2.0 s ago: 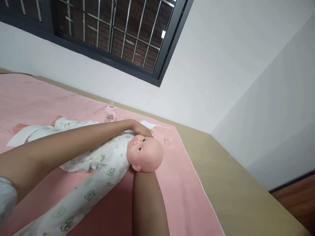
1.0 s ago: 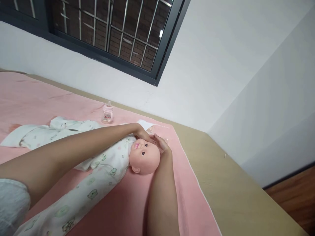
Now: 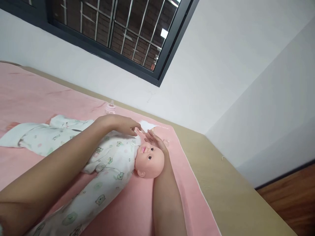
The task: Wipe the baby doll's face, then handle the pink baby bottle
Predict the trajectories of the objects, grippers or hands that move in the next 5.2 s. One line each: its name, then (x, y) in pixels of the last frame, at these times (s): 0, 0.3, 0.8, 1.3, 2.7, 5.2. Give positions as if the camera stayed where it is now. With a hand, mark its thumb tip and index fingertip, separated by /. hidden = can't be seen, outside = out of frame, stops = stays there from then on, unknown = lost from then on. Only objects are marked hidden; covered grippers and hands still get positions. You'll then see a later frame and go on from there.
white wipe: (147, 126) (147, 127) (154, 131) (143, 122) (143, 136) (146, 141)
left hand: (134, 134)/(140, 130) (131, 130)/(137, 128) (136, 127)/(142, 117) (143, 128)/(140, 124) (142, 139)/(140, 139) (141, 141)/(145, 146)

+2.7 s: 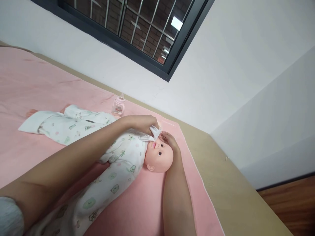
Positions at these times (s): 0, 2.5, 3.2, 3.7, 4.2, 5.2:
white wipe: (155, 132) (159, 138) (156, 136) (155, 135) (154, 138) (159, 135)
left hand: (153, 135)/(151, 135) (152, 137)/(156, 142) (148, 133)/(150, 138) (149, 133)/(151, 137) (146, 135)/(149, 141) (148, 131)/(152, 135)

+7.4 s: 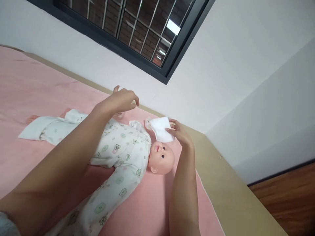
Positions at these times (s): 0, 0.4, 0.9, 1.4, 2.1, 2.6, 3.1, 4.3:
white wipe: (162, 128) (165, 133) (155, 120) (157, 126) stops
pink baby bottle: (120, 114) (120, 114) (120, 114) (120, 114) (120, 114) (120, 114) (122, 109) (139, 107)
clear bottle cap: hidden hidden hidden hidden (171, 141) (171, 141) (172, 140) (179, 128)
left hand: (132, 104)/(136, 107) (134, 109)/(136, 109) (130, 115)/(131, 111) (125, 111)/(128, 108) (124, 98)/(123, 100) (122, 99)/(117, 89) (122, 112)/(122, 106) (136, 111)/(136, 98)
right hand: (165, 128)/(167, 121) (166, 131)/(166, 129) (160, 124)/(159, 117) (167, 125)/(167, 122) (176, 136)/(179, 134) (170, 140)/(177, 135) (170, 141)/(176, 136) (174, 128)/(181, 127)

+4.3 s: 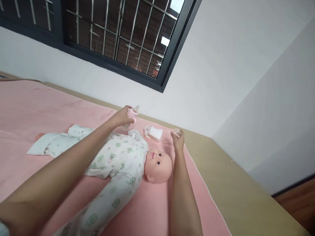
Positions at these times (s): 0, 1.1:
pink baby bottle: (131, 116) (143, 124)
clear bottle cap: (177, 133) (148, 113)
left hand: (131, 121)/(131, 108) (144, 130)/(148, 106)
right hand: (172, 134)/(180, 131) (141, 133)/(156, 103)

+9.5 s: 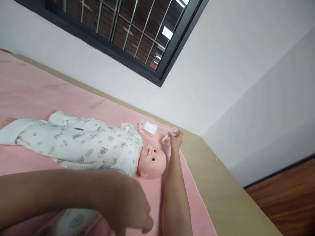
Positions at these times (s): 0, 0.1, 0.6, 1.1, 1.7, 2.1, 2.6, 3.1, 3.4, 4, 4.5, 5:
pink baby bottle: (169, 138) (171, 135) (153, 120) (140, 120) (139, 123) (140, 121) (138, 117) (130, 112) (122, 104) (116, 112) (114, 113) (113, 113)
clear bottle cap: (174, 132) (176, 129) (164, 115) (153, 116) (152, 121) (153, 119) (169, 112) (167, 135) (165, 141) stops
left hand: (132, 231)/(143, 228) (137, 210)/(148, 199) (147, 126)/(148, 110) (138, 129)/(148, 115) (135, 131)/(144, 125) (137, 129)/(146, 124) (135, 127)/(143, 119) (131, 118)/(134, 107) (128, 110)/(124, 101) (118, 115)/(116, 109) (116, 117)/(115, 111) (114, 109)/(109, 96)
right hand: (170, 132)/(177, 129) (171, 130)/(179, 127) (156, 122)/(163, 105) (142, 124)/(151, 104) (145, 124)/(151, 111) (147, 123)/(152, 109) (165, 115)/(173, 102) (165, 136)/(169, 129) (163, 140)/(169, 135) (166, 136)/(170, 135) (166, 136)/(169, 136) (172, 136)/(169, 138)

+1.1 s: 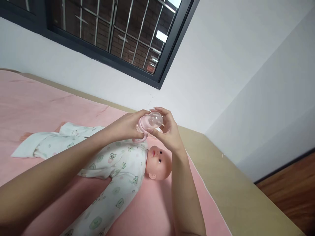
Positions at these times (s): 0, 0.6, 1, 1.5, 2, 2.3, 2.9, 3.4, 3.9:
pink baby bottle: (144, 125) (144, 127) (144, 126) (142, 122) (134, 117) (126, 110) (120, 118) (117, 119) (116, 119)
clear bottle cap: (156, 120) (155, 124) (156, 122) (170, 115) (171, 136) (169, 142) stops
left hand: (143, 133)/(151, 119) (140, 135)/(148, 129) (142, 133)/(149, 127) (140, 131)/(146, 123) (135, 123)/(137, 112) (131, 116)/(127, 107) (122, 121)/(120, 115) (120, 123)/(119, 117) (118, 116)/(112, 103)
right hand: (147, 128)/(153, 109) (150, 128)/(153, 116) (151, 126)/(154, 113) (167, 118)/(173, 105) (169, 137)/(172, 130) (166, 141)/(172, 135) (170, 137)/(173, 136) (170, 137)/(172, 136) (175, 136)/(172, 138)

